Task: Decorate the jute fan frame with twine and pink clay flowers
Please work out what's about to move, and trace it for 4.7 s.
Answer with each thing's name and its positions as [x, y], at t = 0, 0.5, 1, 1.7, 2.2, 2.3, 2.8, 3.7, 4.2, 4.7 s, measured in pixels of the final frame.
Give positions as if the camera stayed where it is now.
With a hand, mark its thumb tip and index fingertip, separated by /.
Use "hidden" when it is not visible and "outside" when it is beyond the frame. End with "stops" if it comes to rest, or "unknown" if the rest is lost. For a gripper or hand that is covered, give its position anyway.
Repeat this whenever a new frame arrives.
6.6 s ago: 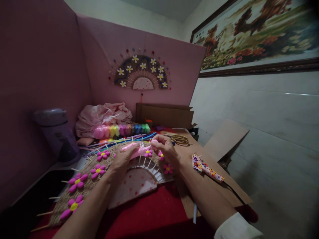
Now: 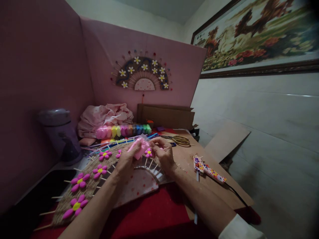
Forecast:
small clear bag of pink clay: [140, 147] [143, 146] [142, 151] [150, 155] [151, 157] [151, 157] [153, 158] [149, 154] [149, 155] [147, 158]
left hand: [142, 141]/[143, 143] [143, 144]/[144, 140] [144, 146]/[143, 145] [146, 148]/[144, 155] [147, 152]/[145, 158] [147, 153]/[145, 158] [148, 152]/[145, 158] [144, 147]/[141, 154] [144, 146]/[141, 153] [146, 153]/[140, 156]
right hand: [151, 142]/[150, 143] [151, 143]/[152, 147] [150, 144]/[151, 150] [152, 143]/[153, 149] [151, 147]/[152, 151] [151, 147]/[152, 152] [151, 147]/[153, 152] [149, 148]/[148, 148] [148, 152]/[148, 152] [146, 154]/[147, 155]

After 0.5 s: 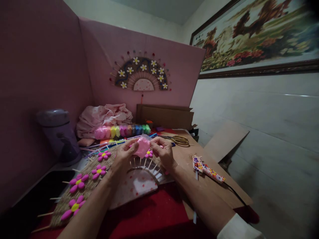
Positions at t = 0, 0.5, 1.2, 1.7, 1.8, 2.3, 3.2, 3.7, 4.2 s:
small clear bag of pink clay: [142, 146] [141, 152] [149, 155] [150, 157] [150, 157] [152, 159] [148, 155] [148, 155] [146, 158]
left hand: [142, 144]/[143, 141] [143, 146]/[142, 145] [145, 148]/[143, 155] [146, 152]/[144, 158] [146, 153]/[144, 158] [147, 152]/[144, 158] [143, 147]/[140, 154] [143, 146]/[141, 153] [145, 153]/[139, 156]
right hand: [150, 143]/[151, 147] [149, 144]/[150, 151] [151, 143]/[152, 149] [150, 147]/[151, 152] [150, 147]/[151, 152] [150, 147]/[152, 152] [148, 148]/[147, 148] [147, 152]/[147, 153] [145, 154]/[146, 155]

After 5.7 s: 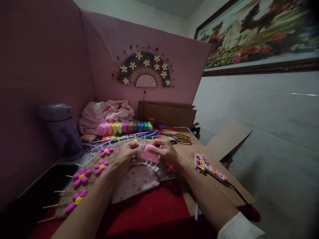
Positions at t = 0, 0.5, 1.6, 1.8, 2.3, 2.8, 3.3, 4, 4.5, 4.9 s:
small clear bag of pink clay: [149, 153] [150, 153] [152, 150] [152, 150] [152, 151] [152, 152] [152, 151] [150, 146] [145, 147] [146, 151]
left hand: [147, 147]/[142, 151] [148, 148]/[142, 153] [146, 151]/[143, 154] [146, 152]/[142, 154] [147, 150]/[145, 150] [147, 147]/[141, 153] [148, 149]/[142, 154] [144, 142]/[143, 148] [139, 139]/[136, 145] [144, 143]/[141, 149]
right hand: [148, 149]/[152, 152] [149, 147]/[153, 151] [151, 145]/[153, 149] [151, 145]/[153, 149] [151, 145]/[154, 149] [149, 147]/[153, 151] [150, 146]/[152, 149] [151, 143]/[154, 145] [155, 137]/[152, 141] [150, 142]/[153, 144]

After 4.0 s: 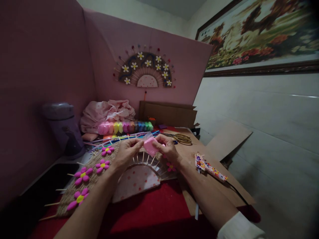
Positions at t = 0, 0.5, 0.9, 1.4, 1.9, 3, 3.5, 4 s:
small clear bag of pink clay: [151, 145] [146, 146] [148, 150] [147, 151] [147, 152] [147, 154] [146, 151] [149, 126]
left hand: [145, 141]/[144, 147] [140, 139]/[137, 144] [145, 142]/[142, 149] [145, 142]/[142, 148] [147, 144]/[144, 148] [150, 146]/[147, 149] [144, 141]/[142, 146] [148, 145]/[147, 145]
right hand: [152, 143]/[155, 145] [156, 137]/[153, 140] [152, 142]/[154, 144] [153, 142]/[155, 145] [152, 143]/[154, 145] [149, 145]/[152, 148] [152, 143]/[154, 146] [154, 121]/[154, 123]

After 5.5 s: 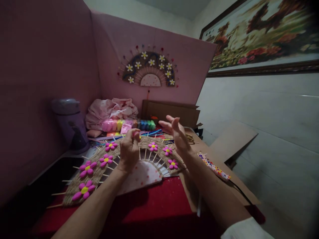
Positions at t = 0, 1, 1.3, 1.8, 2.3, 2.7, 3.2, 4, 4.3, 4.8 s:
small piece of pink clay: [136, 134] [129, 130] [131, 131] [138, 136] [143, 134] [141, 136] stops
left hand: [139, 134]/[142, 132] [135, 128]/[134, 132] [139, 132]/[137, 131] [147, 133]/[144, 135] [146, 135]/[144, 131] [145, 134]/[143, 140] [148, 136]/[146, 136] [147, 136]/[145, 140] [145, 134]/[145, 137] [148, 137]/[147, 140]
right hand: [175, 119]/[163, 119] [170, 133]/[166, 131] [166, 135]/[162, 133] [162, 137]/[158, 136] [161, 138]/[157, 137] [160, 139]/[156, 138] stops

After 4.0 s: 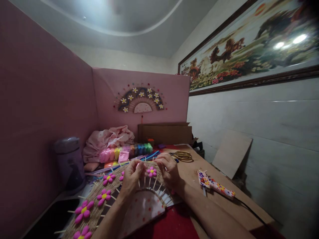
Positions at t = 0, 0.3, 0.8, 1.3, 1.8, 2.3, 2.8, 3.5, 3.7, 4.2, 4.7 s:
small piece of pink clay: [138, 165] [139, 165] [139, 165] [140, 164] [143, 165] [149, 167] [150, 169] [149, 168] [149, 168] [149, 170] [145, 165]
left hand: [145, 162]/[144, 166] [143, 161]/[144, 163] [146, 162]/[146, 166] [145, 162]/[145, 162] [147, 164]/[146, 160] [150, 166]/[149, 163] [152, 168]/[151, 169] [151, 168]/[148, 167] [151, 168]/[148, 166] [152, 169]/[147, 168] [145, 162]/[144, 161]
right hand: [158, 162]/[154, 164] [158, 162]/[154, 164] [158, 163]/[154, 164] [158, 163]/[154, 165] [158, 163]/[154, 165] [155, 170]/[150, 165] [152, 171]/[149, 168] [151, 171]/[150, 171] [151, 172]/[149, 170] [150, 173]/[148, 173] [153, 166]/[152, 170]

